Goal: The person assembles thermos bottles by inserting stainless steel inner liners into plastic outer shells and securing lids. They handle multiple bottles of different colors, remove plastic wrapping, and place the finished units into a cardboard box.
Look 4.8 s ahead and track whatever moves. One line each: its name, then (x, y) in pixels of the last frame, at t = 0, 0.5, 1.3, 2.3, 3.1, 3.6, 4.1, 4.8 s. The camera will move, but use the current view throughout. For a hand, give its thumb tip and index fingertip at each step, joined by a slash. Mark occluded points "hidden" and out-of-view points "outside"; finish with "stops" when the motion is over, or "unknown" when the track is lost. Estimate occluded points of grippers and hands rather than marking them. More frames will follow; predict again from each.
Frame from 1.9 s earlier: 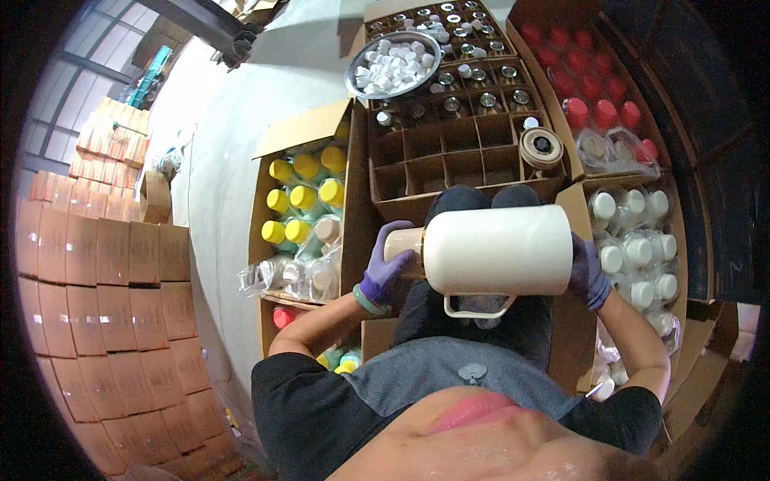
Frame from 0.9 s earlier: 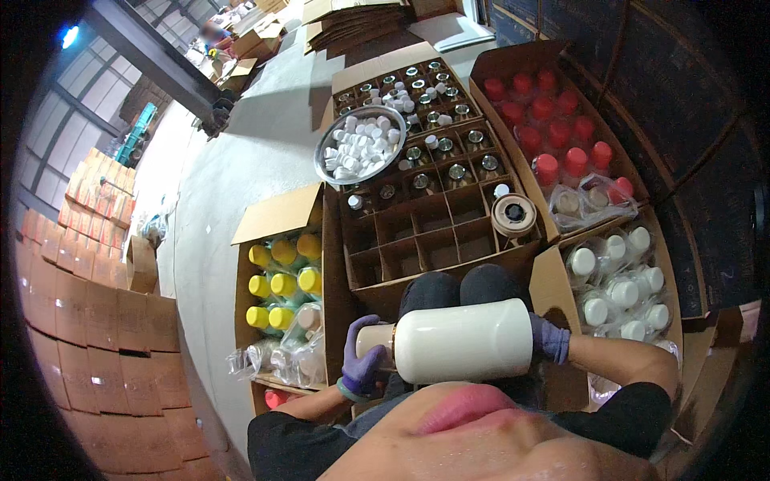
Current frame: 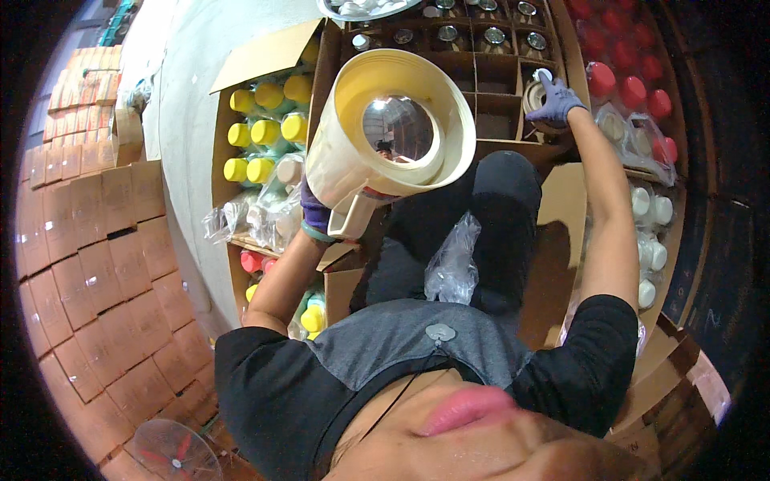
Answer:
cream thermos: (383, 135) (423, 151) (459, 224) (479, 245) (498, 228) (452, 220) (427, 195) (430, 233)
beige thermos base cap: (540, 99) (509, 187) (561, 277) (578, 322) (600, 285) (572, 284) (518, 263) (546, 245)
left hand: (317, 162)/(346, 143) (330, 170)/(360, 160) (314, 271)/(326, 205) (314, 234)/(351, 188) (348, 233)/(360, 182) (296, 221)/(319, 169) (317, 199)/(358, 183) (284, 291)/(241, 222)
right hand: (528, 113)/(541, 69) (514, 251)/(511, 118) (551, 297)/(552, 239) (533, 343)/(578, 288) (548, 295)/(586, 234) (548, 350)/(582, 242) (521, 345)/(544, 300) (539, 257)/(521, 246)

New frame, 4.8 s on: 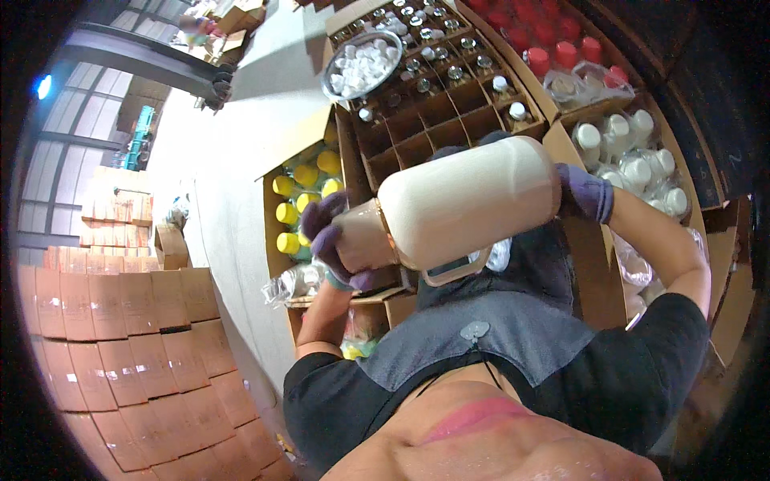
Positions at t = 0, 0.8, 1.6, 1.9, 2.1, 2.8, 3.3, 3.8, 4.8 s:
cream thermos: (455, 207) (453, 169) (454, 168) (460, 179) (474, 214) (463, 205) (500, 187) stops
beige thermos base cap: (549, 178) (569, 153) (542, 139) (531, 124) (468, 147) (455, 149) (497, 121) (488, 132) (488, 132)
clear plastic bag: (493, 256) (493, 256) (493, 256) (493, 256) (489, 225) (461, 107) (469, 70) (461, 75) (487, 166)
left hand: (342, 236)/(305, 192) (282, 184)/(330, 152) (326, 226)/(331, 186) (410, 268)/(375, 226) (428, 290)/(431, 271) (428, 148)/(435, 143) (469, 106)/(475, 111) (402, 66)/(408, 65) (460, 245)/(461, 232)
right hand: (535, 170)/(521, 174) (566, 154)/(554, 124) (536, 151)/(528, 122) (516, 128)/(503, 111) (481, 145)/(465, 135) (488, 22)/(484, 21) (523, 22)/(513, 14) (519, 26)/(506, 22) (555, 230)/(547, 218)

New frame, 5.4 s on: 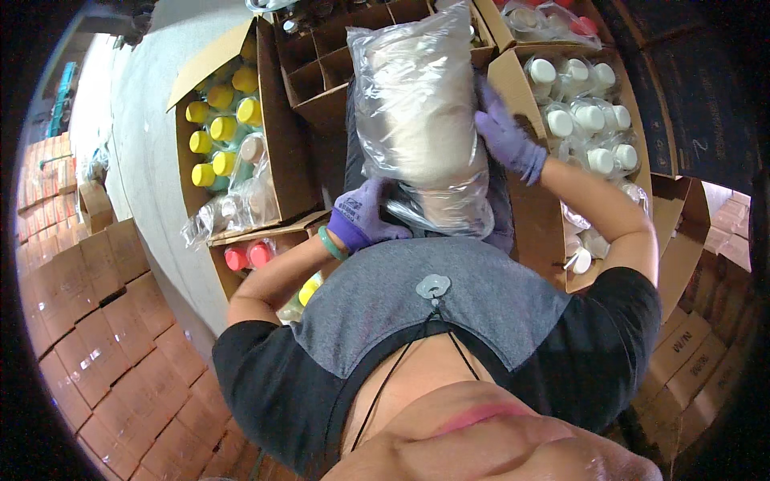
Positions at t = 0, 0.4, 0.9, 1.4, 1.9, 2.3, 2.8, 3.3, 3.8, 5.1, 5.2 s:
cream thermos: (419, 126) (347, 102) (427, 37) (445, 88) (476, 74) (495, 80) (598, 61) (585, 7) (599, 21) (605, 25) (605, 25)
clear plastic bag: (419, 120) (351, 112) (425, 45) (442, 92) (471, 84) (496, 94) (597, 68) (585, 1) (603, 22) stops
pink thermos with red top: hidden hidden hidden hidden (567, 1) (564, 12) outside outside outside (343, 129) (317, 91)
clear plastic bag: hidden hidden hidden hidden hidden hidden hidden outside outside (306, 108) (273, 74)
left hand: (409, 229)/(392, 184) (368, 185)/(375, 164) (437, 135)/(447, 127) outside (572, 17)/(567, 17) (566, 21)/(567, 17) unknown
right hand: (473, 118)/(480, 68) (413, 184)/(397, 137) (410, 88)/(424, 54) (464, 137)/(461, 119) (528, 154)/(523, 146) (544, 155)/(540, 148) (610, 89)/(610, 85) outside (579, 8)/(578, 22) (423, 68)/(410, 45) (430, 69)/(421, 35)

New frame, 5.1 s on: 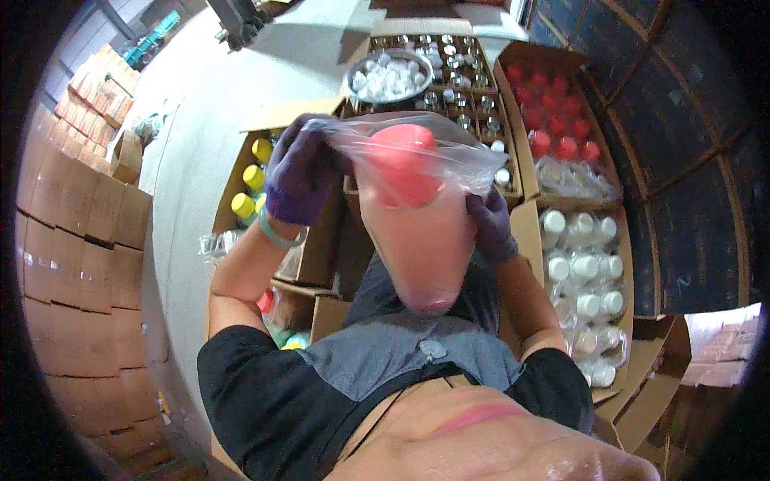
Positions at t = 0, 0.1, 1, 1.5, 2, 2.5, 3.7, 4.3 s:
pink thermos with red top: (415, 216) (415, 186) (402, 210) (413, 186) (385, 170) (437, 215) (445, 266) (445, 266)
clear plastic bag: (415, 192) (415, 166) (441, 194) (441, 181) (451, 233) stops
red thermos base cap: hidden hidden hidden (481, 156) (455, 145) (509, 206) (494, 163) (504, 160)
left hand: (324, 148)/(322, 114) (308, 160)/(307, 105) (352, 231)/(363, 177) (363, 206)/(343, 151) (317, 211)/(293, 167) (331, 194)/(345, 178) (462, 179)/(482, 154) (481, 176)/(502, 150)
right hand: (467, 197)/(463, 177) (472, 199)/(473, 172) (452, 195)/(447, 180) (457, 199)/(466, 177) (474, 237)/(475, 224) (511, 229)/(503, 179) (472, 204)/(498, 138) (495, 177)/(497, 145)

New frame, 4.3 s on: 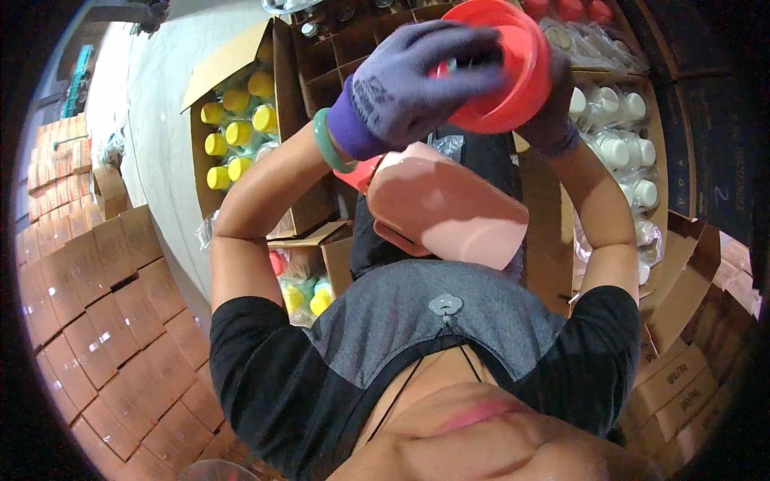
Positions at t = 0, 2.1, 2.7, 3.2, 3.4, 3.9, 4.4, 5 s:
pink thermos with red top: (439, 207) (439, 207) (439, 207) (435, 203) (402, 198) (390, 199) (425, 213) (419, 210)
red thermos base cap: (496, 66) (430, 94) (412, 152) stops
shiny silver inner liner: hidden outside (409, 92) (464, 94) (499, 89) (554, 167) (519, 205) hidden
left hand: (462, 88)/(488, 46) outside (357, 135)/(316, 96) (365, 218)/(371, 162) (338, 242)/(339, 187) (338, 251)/(339, 197) (352, 238)/(346, 173) (333, 213)/(335, 180)
right hand: (486, 80)/(479, 27) (428, 134)/(429, 80) (467, 158)/(523, 6) (562, 105)/(559, 51) (573, 131)/(608, 58) (608, 188)/(614, 125) (511, 235)/(519, 162) (484, 231)/(481, 180)

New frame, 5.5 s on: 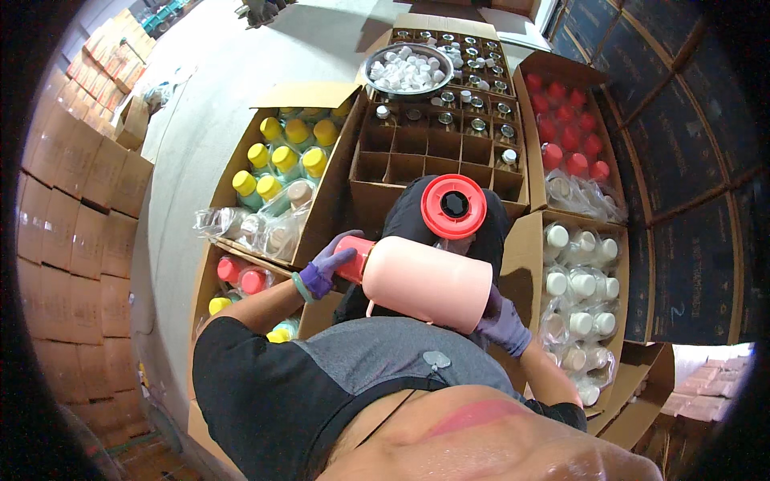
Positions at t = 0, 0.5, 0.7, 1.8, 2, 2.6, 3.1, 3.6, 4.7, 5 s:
pink thermos with red top: (421, 283) (425, 278) (424, 275) (446, 269) (438, 249) (401, 226) (408, 228) (424, 245) (367, 196) (382, 204)
red thermos base cap: (454, 206) (454, 206) (454, 206) (454, 206) (454, 206) (454, 206) (454, 206) (454, 206) (459, 183) (448, 172)
shiny silver inner liner: hidden hidden hidden hidden hidden (459, 242) (484, 247) hidden (394, 183) hidden
left hand: (354, 251)/(361, 233) (358, 250)/(362, 227) (356, 254)/(359, 217) (372, 266)/(372, 202) (359, 228)/(362, 170) (336, 222)/(352, 207) (315, 201)/(342, 192) (327, 214)/(346, 186) (302, 215)/(319, 202) (311, 206)/(337, 196)
right hand: (470, 311)/(475, 278) (476, 305)/(472, 288) (470, 317)/(471, 287) (491, 299)/(488, 275) (490, 282)/(488, 256) (461, 279)/(473, 207) (469, 269)/(486, 213) (474, 288)/(490, 230) (467, 217)/(455, 153) (467, 223)/(453, 119)

